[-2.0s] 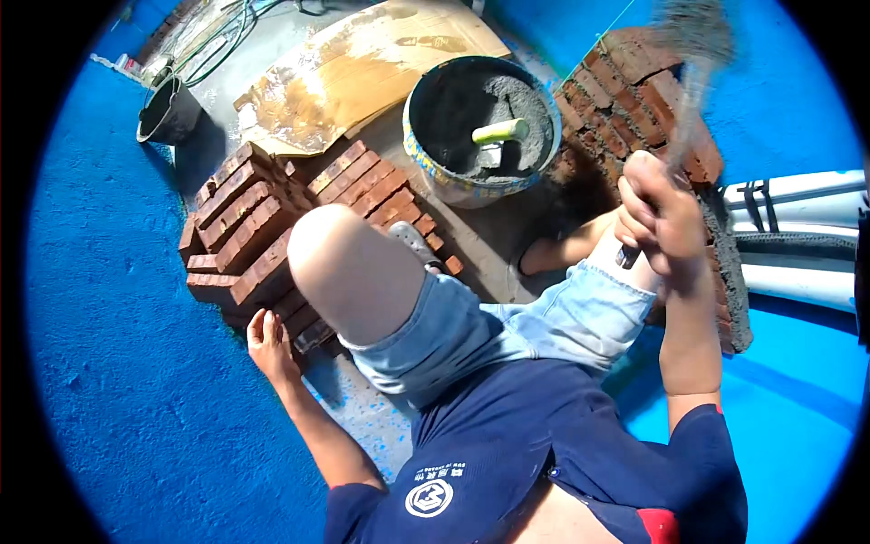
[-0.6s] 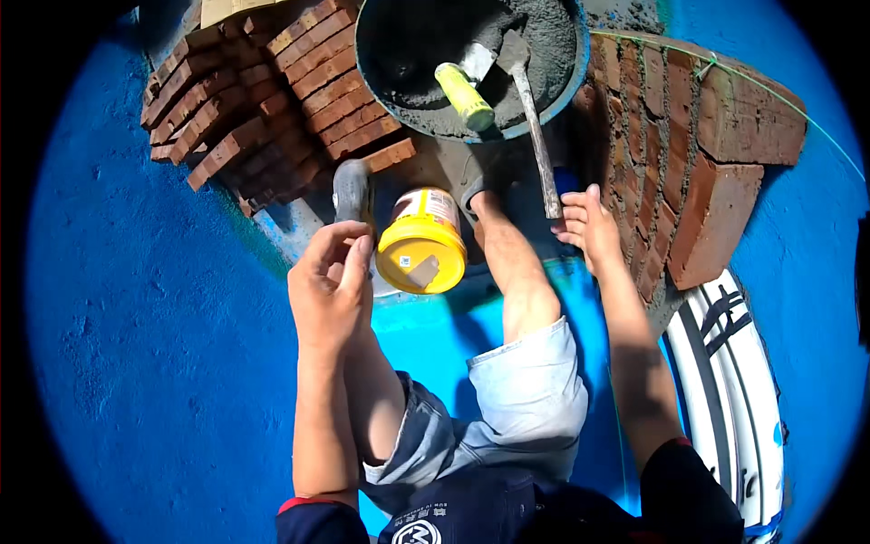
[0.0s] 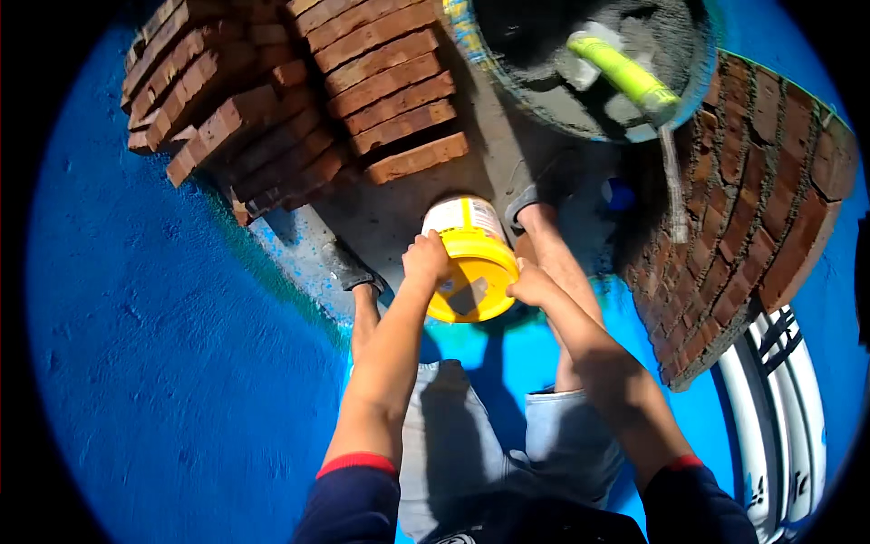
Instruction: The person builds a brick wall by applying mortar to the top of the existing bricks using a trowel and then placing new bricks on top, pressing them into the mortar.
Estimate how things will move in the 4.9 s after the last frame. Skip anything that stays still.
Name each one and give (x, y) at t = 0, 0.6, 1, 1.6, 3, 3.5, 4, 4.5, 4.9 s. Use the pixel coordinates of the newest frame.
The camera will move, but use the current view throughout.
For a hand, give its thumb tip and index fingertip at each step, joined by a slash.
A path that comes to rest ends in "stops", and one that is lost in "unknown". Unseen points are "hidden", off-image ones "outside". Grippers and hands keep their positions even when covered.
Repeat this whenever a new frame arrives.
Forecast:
small bucket with yellow lid: (468, 264) (343, 276) (328, 257) (330, 247) (340, 252) (342, 247) (343, 249) (330, 254) (330, 254)
chipped red brick: (525, 249) (525, 249) (539, 259) (490, 234) (466, 248) (466, 248) (466, 248) (476, 245) (489, 241)
red brick: (419, 158) (419, 158) (419, 158) (419, 158) (419, 158) (419, 158) (469, 212) (480, 212) (480, 210)
left hand: (444, 259)/(431, 242) (296, 282)/(299, 272) (271, 269)/(277, 248) (272, 252)/(278, 240) (282, 252)/(285, 245) (282, 248)/(286, 241) (279, 251)/(277, 239) (444, 294)/(432, 273) (480, 246)/(446, 227)
right hand: (510, 290)/(515, 268) (472, 293)/(504, 278) (539, 250)/(577, 267) (488, 221)/(529, 254) (453, 190)/(439, 169) (427, 130)/(408, 101) (467, 232)/(443, 204) (505, 223)/(533, 191) (510, 223)/(537, 207)

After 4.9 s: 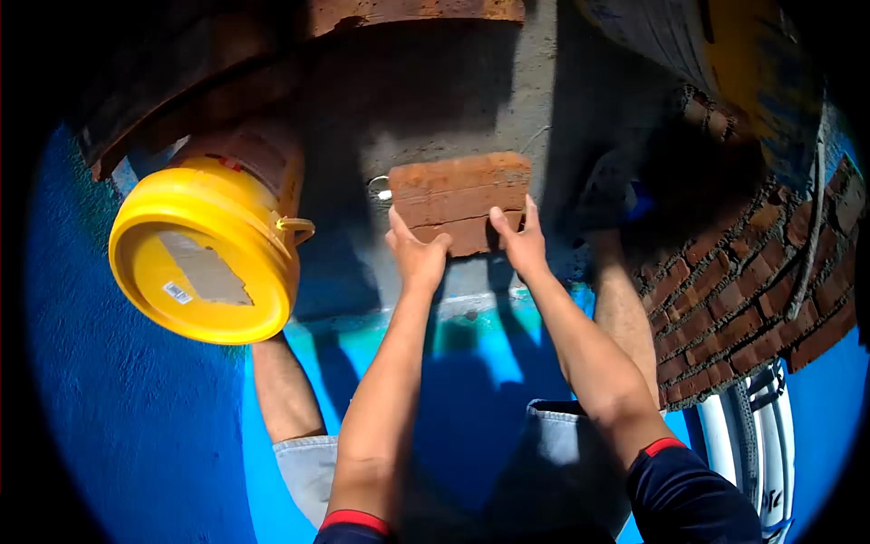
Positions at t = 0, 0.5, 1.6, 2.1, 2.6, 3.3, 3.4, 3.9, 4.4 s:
chipped red brick: (466, 235) (477, 227) (503, 226) (503, 226) (503, 226) (503, 226) (503, 226) hidden hidden
red brick: (459, 188) (474, 175) (518, 177) (518, 177) (518, 177) (518, 177) (518, 177) (518, 177) hidden
red brick: (415, 12) (415, 12) (399, 47) (448, 227) (437, 197) (440, 194) (437, 192) (438, 206) (430, 206)
red brick: outside outside outside outside outside outside outside (512, 219) (499, 208)
left hand: (445, 239)/(395, 204) (461, 229)/(405, 192) (369, 24)/(357, 42) (454, 248)/(436, 204) (483, 216)/(394, 215) (472, 222)/(391, 208) (468, 227)/(392, 204) (446, 232)/(403, 195) (441, 245)/(394, 206)
right hand: (494, 212)/(525, 194) (505, 207)/(542, 189) (449, 43)/(480, 36) (437, 281)/(487, 211) (528, 156)/(543, 129) (465, 2)/outside (461, 8)/outside (525, 255)/(536, 215) (508, 241)/(525, 208)

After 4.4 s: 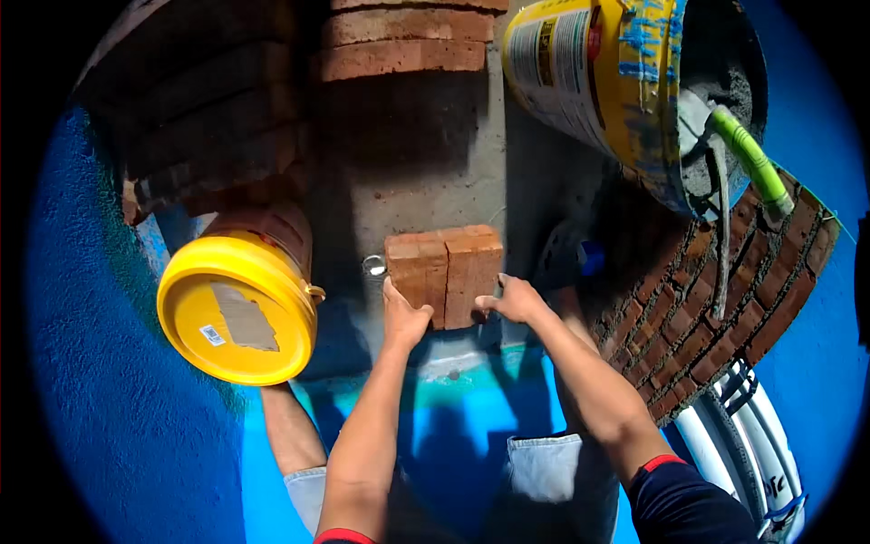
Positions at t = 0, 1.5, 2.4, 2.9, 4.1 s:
red brick: (416, 275) (419, 245) stops
red brick: (472, 275) (477, 237) stops
red brick: (402, 58) (462, 280) (438, 273) (424, 280) (424, 280)
red brick: (408, 26) (408, 26) (408, 26) (405, 27) (456, 322)
left hand: (426, 307)/(386, 275) (428, 301)/(390, 264) (417, 302)/(380, 268) (410, 324)/(375, 289) (435, 335)/(393, 322)
right hand: (481, 302)/(494, 273) (492, 285)/(517, 249) (488, 219)/(524, 181) (434, 41)/(443, 6) (510, 338)/(528, 304)

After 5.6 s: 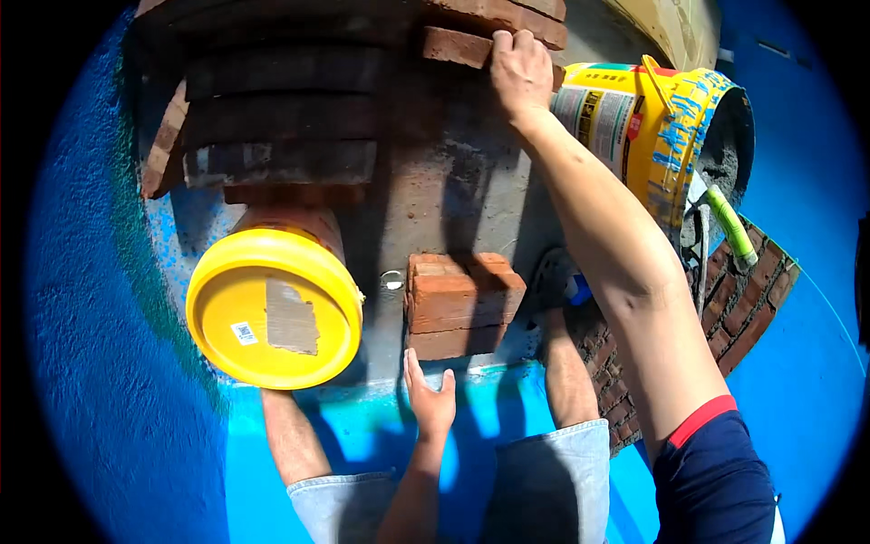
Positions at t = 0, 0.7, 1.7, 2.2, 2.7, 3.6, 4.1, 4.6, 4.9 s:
small bucket with yellow lid: (275, 302) (275, 302) (275, 302) (275, 302) (275, 302) (275, 302) (262, 310) (406, 427) (438, 445)
red brick: (483, 54) (469, 353) (444, 322) (448, 319) (447, 329) (443, 331) (445, 312) stops
red brick: (500, 18) (500, 18) (500, 18) (498, 16) (497, 139) (491, 326) (495, 312) stops
left hand: (447, 374)/(410, 350) (441, 354)/(430, 337) (451, 345)/(412, 321) (455, 351)/(408, 323) (439, 355)/(404, 320) (435, 358)/(398, 320) (207, 313)/(186, 275) (331, 488)/(299, 449) (358, 513)/(331, 477)
right hand: (501, 48)/(504, 45) (485, 371)/(494, 347) (492, 38)/outside (486, 30)/(500, 1) (528, 179)/(539, 150) (477, 347)/(502, 313) (333, 334)/(349, 298) (465, 452)/(475, 401) (488, 469)/(497, 417)

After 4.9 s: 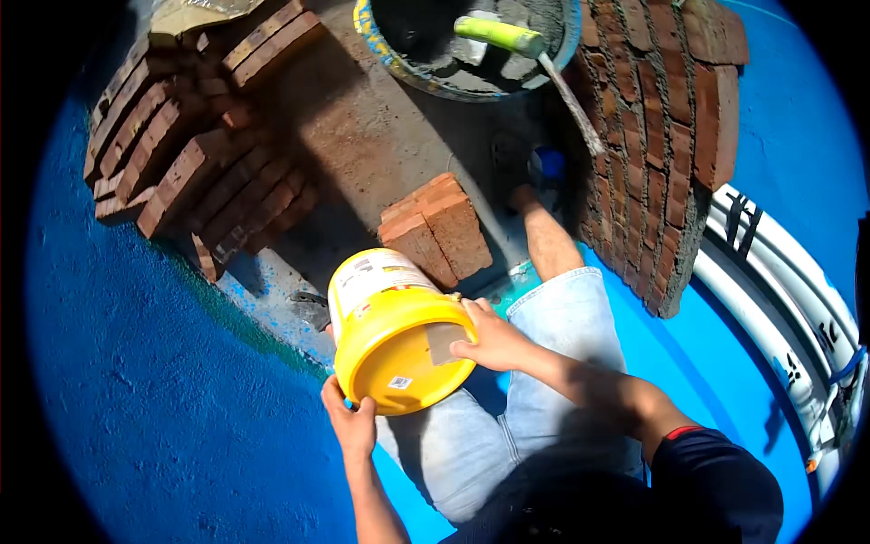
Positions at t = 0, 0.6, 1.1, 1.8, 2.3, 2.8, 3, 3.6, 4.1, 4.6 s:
long metal brick trowel: (557, 84) (557, 84) (557, 84) (557, 84) (557, 84) (557, 84) (557, 84) (516, 56) (527, 61) (594, 72)
small bucket with yellow lid: (398, 333) (458, 298) (522, 280) hidden hidden hidden hidden hidden hidden hidden
red brick: (181, 184) (181, 184) (181, 184) (181, 184) (181, 184) (181, 184) (181, 184) (181, 184) (181, 184) (168, 142)
left hand: (367, 397)/(345, 374) (418, 341)/(403, 317) (394, 377)/(368, 344) (553, 190)/(556, 167) (521, 265)/(535, 238) (280, 360)/(267, 339) (261, 310)/(225, 294) (339, 151)/(355, 165) (170, 197)/(168, 192) (160, 168)/(147, 148)
right hand: (456, 346)/(463, 302) (505, 315)/(521, 287) (596, 242)/(582, 226) (592, 170)/(584, 167) (615, 146)/(620, 133) (631, 155)/(638, 135) (637, 160)/(647, 144) (529, 90)/(531, 99) (543, 94)/(546, 110) (623, 141)/(622, 153)

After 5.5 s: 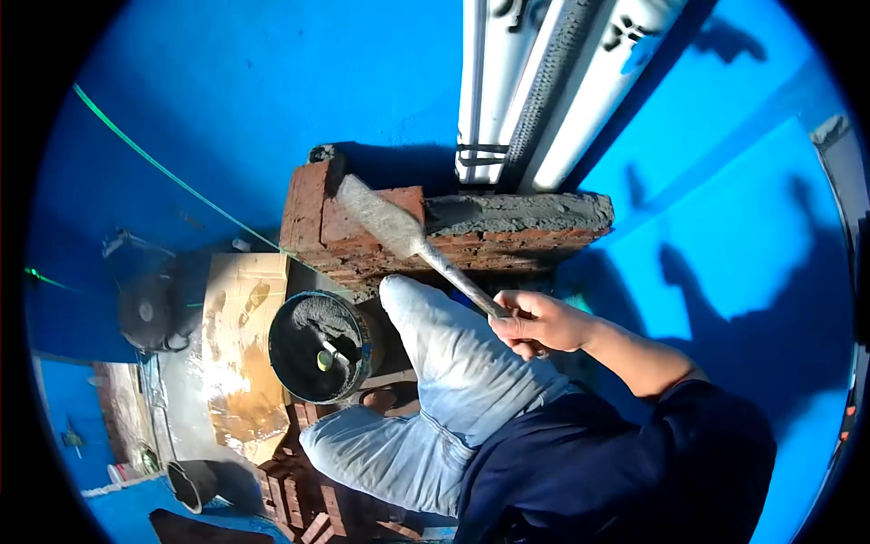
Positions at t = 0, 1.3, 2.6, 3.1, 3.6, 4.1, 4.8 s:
long metal brick trowel: (424, 252) (588, 306) (526, 214) (553, 220) (544, 213) (502, 204) (499, 200)
left hand: (241, 496)/(236, 502) (479, 233)/(491, 180) (463, 232)/(448, 195) (480, 287)/(479, 279) (491, 268)/(471, 229) (497, 260)/(479, 226) (482, 269)/(474, 222)
right hand: (495, 322)/(502, 332) (594, 355)/(603, 371) (568, 247)/(566, 239) (591, 268)/(587, 271) (589, 256)/(589, 247) (554, 221)/(551, 213) (550, 212)/(563, 221)

